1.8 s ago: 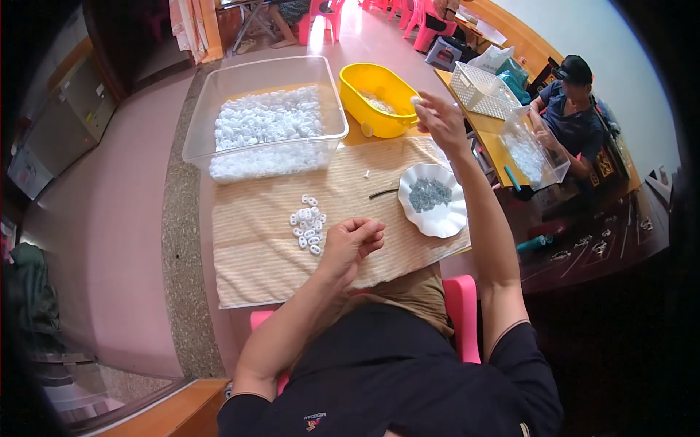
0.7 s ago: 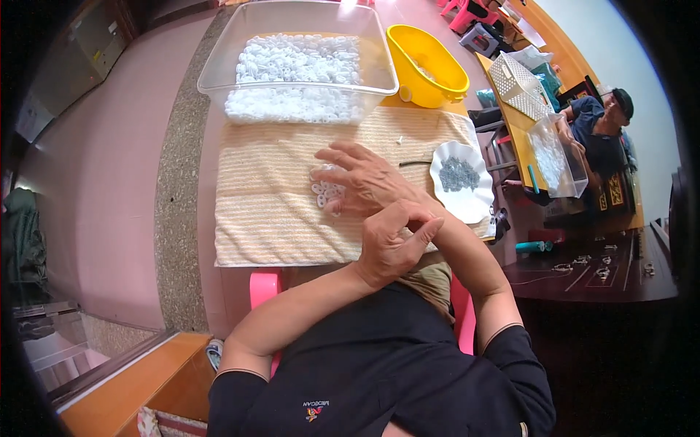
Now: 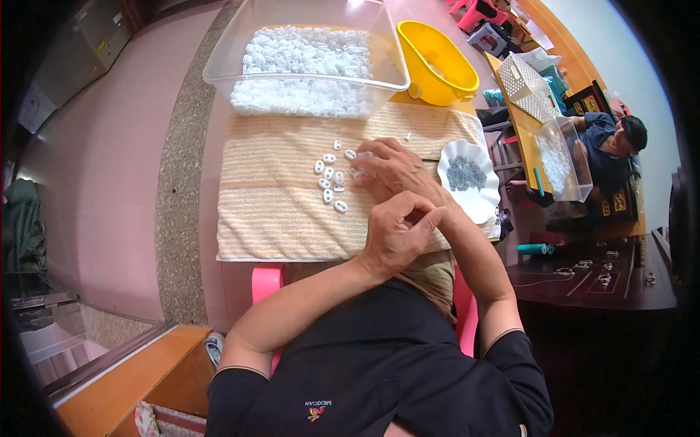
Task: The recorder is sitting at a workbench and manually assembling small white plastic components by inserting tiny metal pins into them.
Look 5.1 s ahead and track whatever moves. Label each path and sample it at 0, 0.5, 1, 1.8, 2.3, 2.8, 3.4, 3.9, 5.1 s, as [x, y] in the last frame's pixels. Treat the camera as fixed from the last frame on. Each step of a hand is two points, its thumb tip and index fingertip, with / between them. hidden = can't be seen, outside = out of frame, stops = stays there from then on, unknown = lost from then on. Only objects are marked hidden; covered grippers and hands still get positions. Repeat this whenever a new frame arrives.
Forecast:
small white plastic component: hidden hidden hidden hidden [391, 162] [394, 169] [401, 180] [408, 183] [411, 198]
left hand: [439, 213]/[431, 210] [437, 211]/[429, 207] [437, 210]/[428, 208] [431, 201]/[425, 200] [393, 169]/[390, 169] [387, 167]/[388, 170] [395, 179]/[394, 178] [404, 188]/[401, 180] [408, 201]/[404, 193]
right hand: [366, 184]/[360, 165] [379, 183]/[374, 171] [366, 183]/[357, 168] [365, 176]/[363, 165] [397, 167]/[398, 161] [401, 179]/[399, 171] [407, 188]/[402, 178] [414, 194]/[409, 181] [423, 207]/[420, 197]

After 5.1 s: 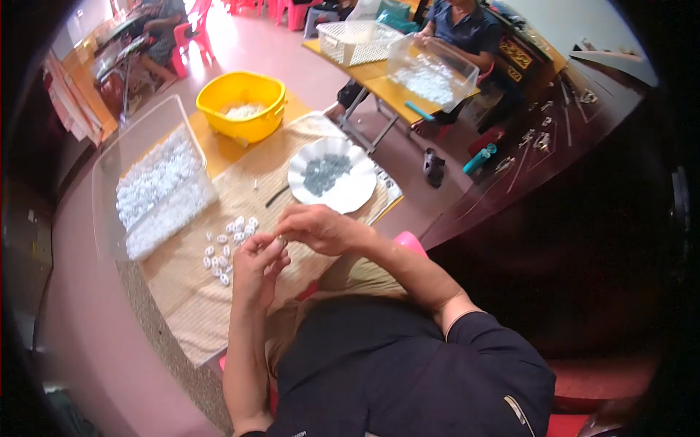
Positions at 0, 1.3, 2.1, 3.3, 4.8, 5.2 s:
small white plastic component: [277, 238] [280, 234] [282, 235] [285, 236] [299, 236] [301, 239]
tiny metal pin: hidden hidden hidden [322, 191] [300, 233] [300, 232]
left hand: [277, 241]/[273, 237] [276, 238]/[275, 230] [279, 238]/[277, 232] [281, 237]/[281, 233] [293, 237]/[302, 238] [296, 237]/[302, 237]
right hand: [289, 238]/[280, 233] [332, 191]/[323, 186] [327, 191]/[324, 187] [329, 192]/[324, 189] [304, 234]/[302, 232] [302, 233]/[301, 233]

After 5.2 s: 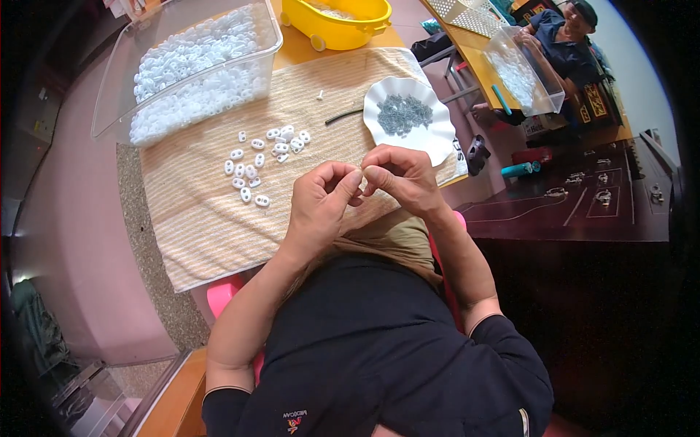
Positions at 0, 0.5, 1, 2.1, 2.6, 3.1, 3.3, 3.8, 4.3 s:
small white plastic component: [362, 178] [359, 176] [351, 169] [350, 164] [351, 172] [352, 170] [353, 172] [351, 170] [347, 169]
left hand: [360, 174]/[363, 175] [354, 170]/[355, 172] [344, 162]/[345, 167] [344, 164]/[344, 169] [348, 168]/[350, 172] [350, 170]/[349, 173] [352, 174]/[349, 175] [350, 171]/[348, 175] [346, 163]/[348, 175]
right hand: [367, 172]/[364, 170] [364, 169]/[360, 169] [361, 166]/[357, 162] [358, 166]/[354, 160] [358, 167]/[354, 164] [362, 165]/[354, 168] [364, 166]/[357, 172] [361, 164]/[354, 169] [356, 163]/[349, 163]

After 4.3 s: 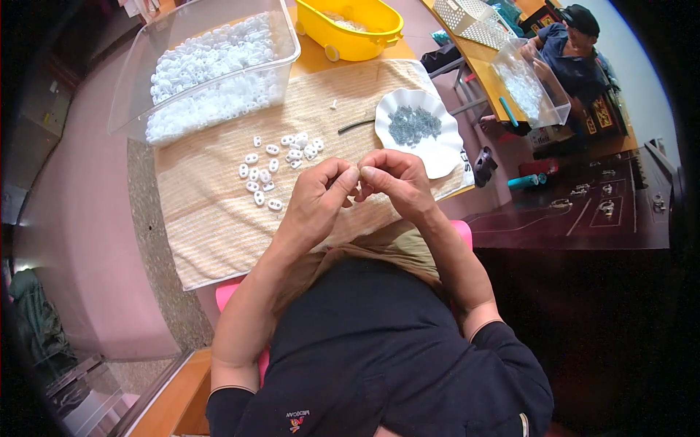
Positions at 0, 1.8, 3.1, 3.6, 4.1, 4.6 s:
small white plastic component: [358, 177] [337, 162] [333, 158] [291, 135] [268, 132] [270, 132]
left hand: [357, 171]/[359, 183] [333, 165]/[328, 166] [331, 161]/[330, 162] [293, 137]/[296, 136] [264, 131]/[267, 130] [264, 130]/[270, 130]
right hand: [366, 171]/[360, 171] [355, 157]/[352, 152] [360, 166]/[357, 161] [357, 174]/[351, 169] [335, 176]/[332, 169] [311, 176]/[312, 173]

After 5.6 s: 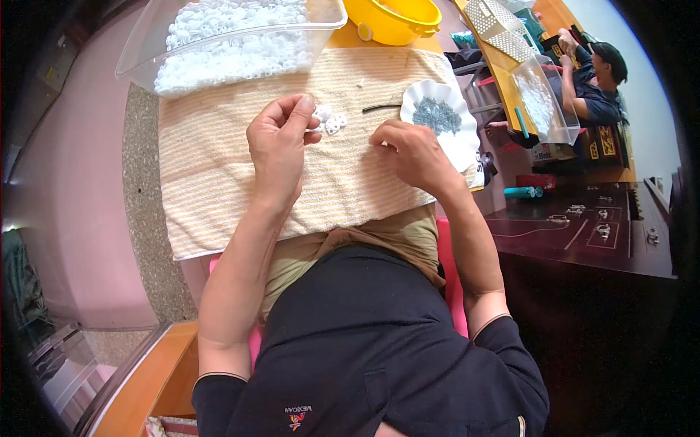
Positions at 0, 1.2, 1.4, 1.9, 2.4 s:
small white plastic component: [312, 103] [328, 112] [330, 114] [337, 121] [351, 135]
left hand: [308, 99]/[311, 101] [325, 111]/[325, 106] [327, 113]/[326, 106] [334, 122]/[331, 117] [347, 138]/[349, 128]
right hand: [383, 147]/[376, 142] [376, 169]/[371, 164] [375, 168]/[371, 164] [385, 164]/[372, 152] [371, 146]/[368, 141]

